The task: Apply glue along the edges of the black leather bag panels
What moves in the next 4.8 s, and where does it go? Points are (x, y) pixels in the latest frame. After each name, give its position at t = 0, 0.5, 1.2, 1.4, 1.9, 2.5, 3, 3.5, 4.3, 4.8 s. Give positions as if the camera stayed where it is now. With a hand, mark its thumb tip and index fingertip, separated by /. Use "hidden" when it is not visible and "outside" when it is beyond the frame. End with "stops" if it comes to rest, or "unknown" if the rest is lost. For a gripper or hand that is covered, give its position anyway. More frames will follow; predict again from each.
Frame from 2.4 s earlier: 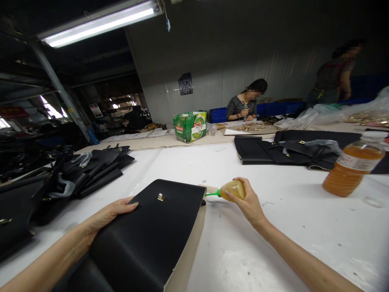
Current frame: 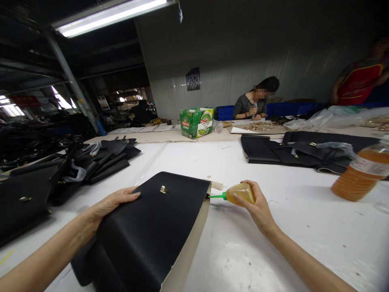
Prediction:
black leather bag body with cream lining: (152, 234) (152, 235) (153, 237) (153, 237) (151, 241) stops
glue squeeze bottle with green nozzle: (239, 195) (236, 200) (234, 199) (234, 207) (232, 210) (231, 216) (233, 210) (234, 203) (235, 197) (234, 196)
left hand: (143, 197)/(153, 191) (142, 198)/(152, 192) (142, 201)/(153, 192) (142, 200)/(152, 193) (139, 202)/(150, 197) stops
right hand: (236, 194)/(243, 185) (233, 197)/(239, 189) (232, 197)/(238, 190) (231, 202)/(236, 195) (229, 208)/(235, 201) (228, 212)/(233, 203) (230, 208)/(236, 200) (231, 201)/(237, 193) (231, 196)/(239, 187) (230, 195)/(239, 186)

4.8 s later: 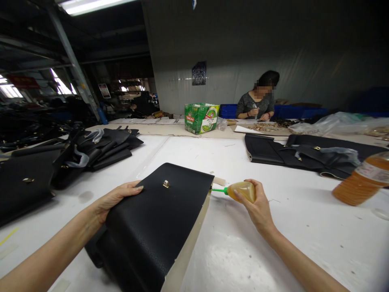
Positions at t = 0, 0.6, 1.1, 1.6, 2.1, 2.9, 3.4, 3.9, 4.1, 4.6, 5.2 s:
black leather bag body with cream lining: (156, 228) (156, 232) (154, 238) (151, 240) (149, 242) (153, 233) (162, 209) (165, 210) (161, 210) (164, 206) (166, 206)
glue squeeze bottle with green nozzle: (240, 191) (235, 205) (232, 227) (229, 245) (230, 232) (244, 240) (270, 241) (270, 232) (252, 209) (237, 196) (234, 204)
left hand: (145, 191)/(155, 184) (142, 192)/(153, 185) (139, 194)/(150, 186) (135, 194)/(146, 186) (133, 195)/(143, 186) (152, 183)/(159, 183) (154, 145)/(155, 142) (138, 190)/(144, 167) (138, 190)/(143, 167) (141, 188)/(147, 165) (139, 187)/(146, 167)
right hand: (237, 190)/(246, 182) (232, 199)/(237, 196) (230, 221)/(234, 214) (225, 241)/(231, 228) (225, 231)/(233, 220) (243, 230)/(241, 228) (273, 232)/(262, 222) (275, 224)/(270, 214) (253, 203)/(257, 197) (235, 196)/(242, 186) (231, 201)/(237, 192)

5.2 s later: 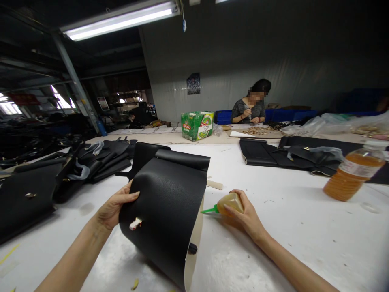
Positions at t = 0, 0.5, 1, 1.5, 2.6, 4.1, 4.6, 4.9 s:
black leather bag body with cream lining: (165, 211) (165, 212) (165, 211) (164, 212) (163, 213) (160, 211) (150, 222) (146, 244)
glue squeeze bottle with green nozzle: (229, 206) (228, 206) (228, 209) (229, 218) (229, 212) (250, 219) (251, 212) (238, 221)
left hand: (140, 194)/(146, 176) (139, 195)/(144, 179) (138, 196)/(143, 179) (137, 197)/(143, 180) (135, 197)/(142, 180) (130, 193)/(135, 176) (116, 177)/(124, 160) (144, 184)/(150, 172)
right hand: (226, 203)/(231, 194) (225, 203)/(230, 195) (224, 205)/(229, 198) (225, 211)/(228, 203) (227, 209)/(231, 201) (250, 208)/(247, 204) (252, 205)/(249, 198) (237, 214)/(238, 210)

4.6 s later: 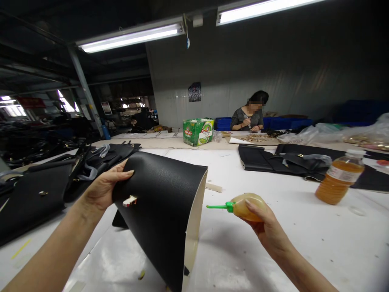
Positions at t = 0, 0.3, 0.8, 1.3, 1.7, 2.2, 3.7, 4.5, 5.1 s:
black leather bag body with cream lining: (162, 213) (157, 233) (155, 232) (155, 234) (155, 232) (157, 222) (159, 217) (156, 219) (156, 222)
glue squeeze bottle with green nozzle: (247, 208) (236, 217) (219, 211) (219, 227) (219, 235) (255, 234) (240, 222) (242, 216) (225, 208)
left hand: (136, 174)/(141, 160) (155, 182)/(160, 172) (153, 186)/(158, 178) (152, 186)/(156, 178) (153, 185)/(157, 178) (161, 170)/(161, 169) (156, 163)/(157, 161) (118, 223)/(124, 213) (121, 225)/(125, 216)
right hand: (247, 201)/(245, 196) (235, 210)/(236, 208) (218, 206)/(222, 203) (216, 219)/(219, 216) (217, 227)/(217, 224) (256, 222)/(250, 222) (239, 213)/(235, 212) (242, 209)/(241, 206) (223, 202)/(226, 199)

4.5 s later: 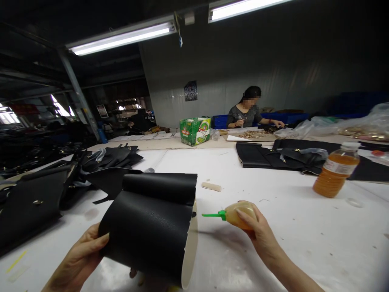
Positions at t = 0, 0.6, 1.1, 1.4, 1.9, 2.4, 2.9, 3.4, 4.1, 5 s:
black leather bag body with cream lining: (152, 223) (153, 226) (153, 226) (153, 227) (153, 227) (153, 228) (153, 230) (153, 231) (154, 231) (153, 236)
glue squeeze bottle with green nozzle: (239, 215) (223, 207) (221, 205) (220, 205) (221, 212) (221, 213) (221, 211) (221, 211) (222, 217) (222, 231)
left hand: (112, 230)/(118, 220) (115, 233)/(119, 222) (114, 232)/(118, 219) (115, 232)/(119, 221) (113, 232)/(118, 221) (113, 234)/(118, 223) (112, 235)/(117, 224) (112, 238)/(118, 225) (113, 238)/(117, 226) (113, 242)/(118, 229)
right hand: (240, 208)/(239, 204) (220, 201)/(223, 198) (219, 199)/(221, 196) (218, 199)/(220, 197) (220, 204)/(222, 203) (220, 206)/(221, 204) (220, 207)/(222, 203) (220, 207)/(223, 202) (219, 212)/(221, 205) (220, 226)/(222, 220)

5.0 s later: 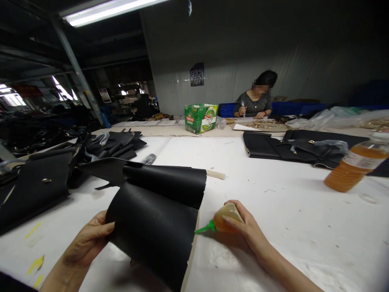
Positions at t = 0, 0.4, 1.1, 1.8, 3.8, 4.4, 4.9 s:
black leather bag body with cream lining: (157, 219) (158, 225) (155, 227) (160, 222) (150, 234) (151, 238) (152, 242)
glue squeeze bottle with green nozzle: (227, 219) (228, 228) (230, 218) (242, 230) (242, 214) (236, 235) (235, 233)
left hand: (117, 222)/(121, 210) (117, 231)/(123, 219) (120, 233)/(123, 220) (123, 226)/(133, 211) (112, 251)/(119, 225) (114, 246)/(119, 216) (116, 246)/(116, 221)
right hand: (226, 214)/(227, 208) (226, 223)/(227, 214) (229, 214)/(230, 206) (242, 222)/(237, 221) (242, 210)/(244, 204) (233, 224)/(234, 218) (233, 234)/(236, 223)

